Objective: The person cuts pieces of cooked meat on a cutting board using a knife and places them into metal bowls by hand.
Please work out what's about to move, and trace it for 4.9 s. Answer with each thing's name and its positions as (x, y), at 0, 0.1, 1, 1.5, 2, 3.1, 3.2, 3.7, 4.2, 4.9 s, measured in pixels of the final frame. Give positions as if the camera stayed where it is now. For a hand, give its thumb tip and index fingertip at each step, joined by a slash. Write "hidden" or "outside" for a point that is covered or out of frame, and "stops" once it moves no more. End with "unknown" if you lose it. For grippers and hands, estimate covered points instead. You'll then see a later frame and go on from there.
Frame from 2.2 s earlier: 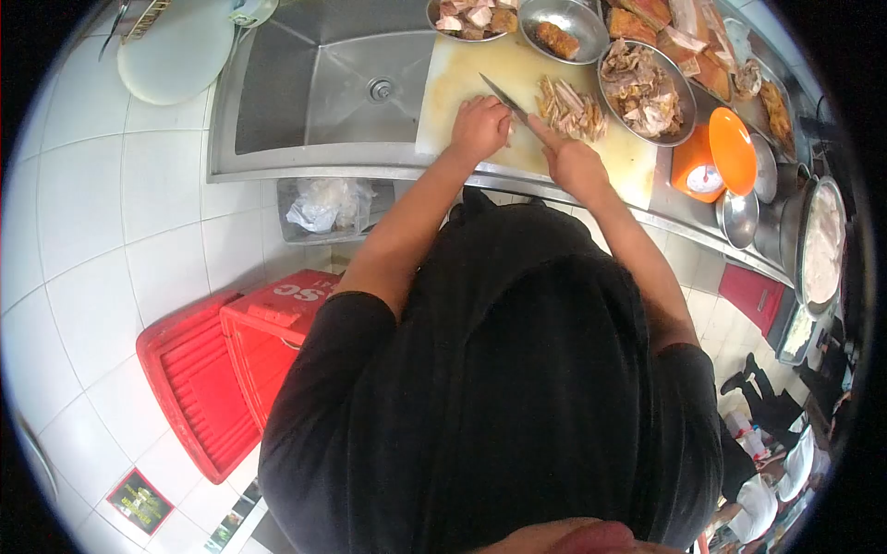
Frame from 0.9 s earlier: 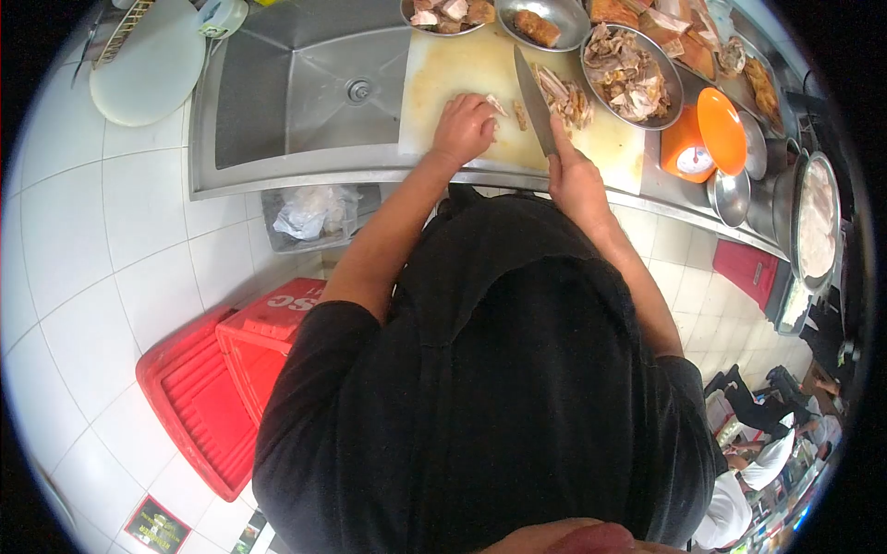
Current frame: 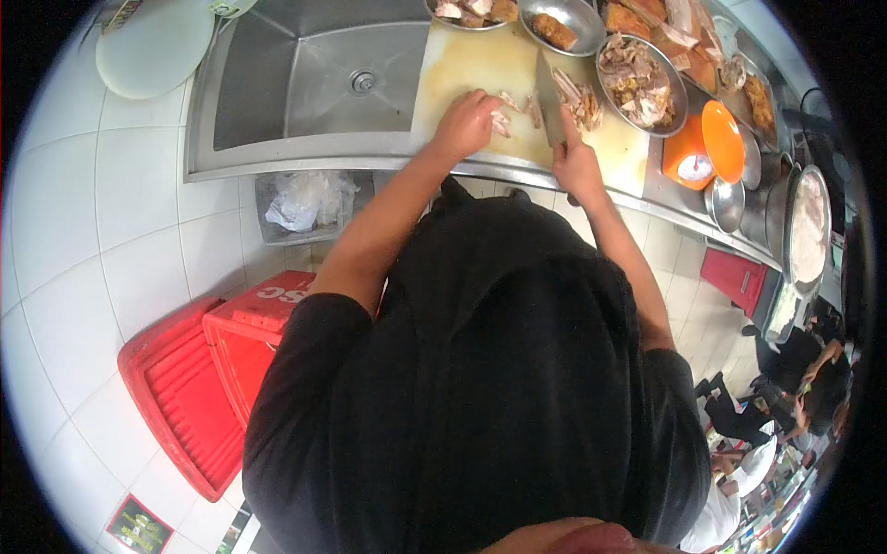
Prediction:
large kitchen knife: (552, 114) (556, 103) (530, 106) (491, 97) (506, 90) (508, 89) (503, 90) (506, 97) (509, 100) (503, 118)
left hand: (488, 117)/(500, 105) (487, 118)/(500, 106) (489, 97)/(496, 81) (479, 112)/(480, 107) (484, 114)/(489, 108) (488, 110)/(489, 106) (487, 111)/(488, 107) (493, 108)/(496, 101) (494, 108)/(494, 103) (488, 123)/(482, 119)
right hand: (561, 148)/(566, 106) (563, 144)/(575, 99) (550, 151)/(544, 110) (528, 130)/(507, 97) (534, 130)/(521, 90) (528, 132)/(523, 91) (523, 136)/(518, 95) (524, 135)/(518, 97) (525, 129)/(520, 92) (530, 151)/(514, 114)

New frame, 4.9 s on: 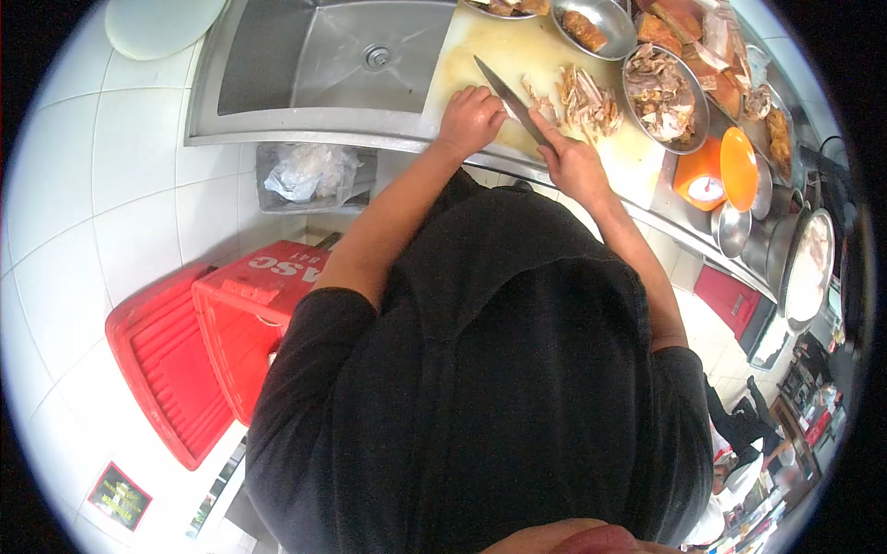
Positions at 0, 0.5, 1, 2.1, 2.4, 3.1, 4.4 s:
large kitchen knife: (521, 112) (538, 92) (519, 95) (460, 110) (549, 93) (612, 127) (592, 141)
pale piece of cooked meat: (506, 111) (512, 100) (496, 100) (487, 104) hidden hidden hidden
pile of sliced meat strips: (588, 104) (588, 104) (588, 104) (588, 104) (593, 101) (619, 108) (594, 100)
left hand: (504, 114)/(498, 110) (506, 101)/(499, 100) (491, 110)/(485, 98) (431, 107)/(426, 91) (431, 109)/(425, 94) (554, 117)/(560, 93) (585, 29)/(580, 12)
right hand: (544, 150)/(533, 110) (556, 129)/(551, 88) (544, 131)/(528, 93) (491, 145)/(471, 106) (565, 133)/(561, 95) (618, 170)/(633, 157) (607, 182)/(612, 167)

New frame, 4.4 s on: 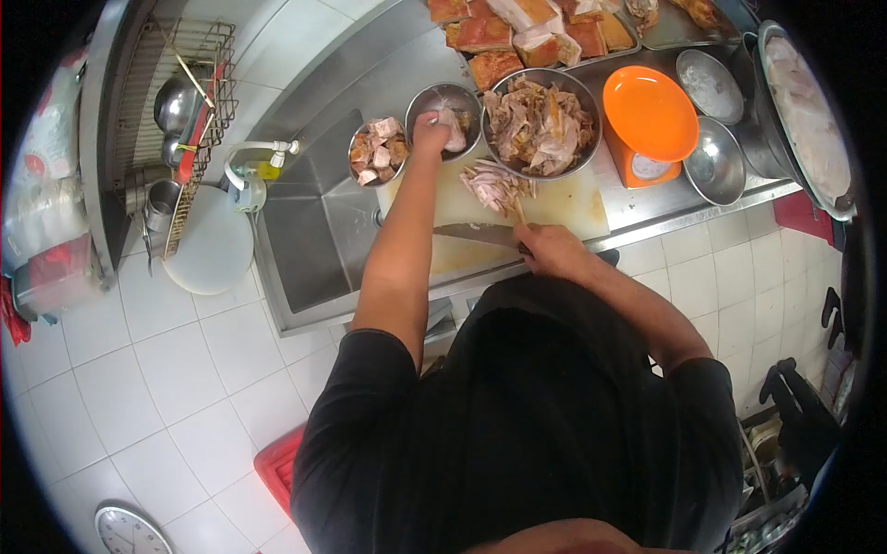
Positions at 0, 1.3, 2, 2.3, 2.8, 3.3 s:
large kitchen knife: (492, 234) (485, 230) (478, 234) (470, 252) (452, 244) (430, 241)
browned chunk of roast meat: (448, 130) (433, 234) (428, 245) (428, 248) (435, 244) (435, 245)
left hand: (447, 129)/(438, 114) (441, 242)/(426, 220) (431, 261)/(420, 247) (430, 252)/(416, 244) (427, 241)/(416, 236) (426, 240)/(416, 235)
right hand: (528, 255)/(526, 238) (515, 258)/(518, 246) (507, 257)/(508, 246) (504, 266)/(504, 256) (477, 252)/(445, 226) (448, 235)/(415, 225)

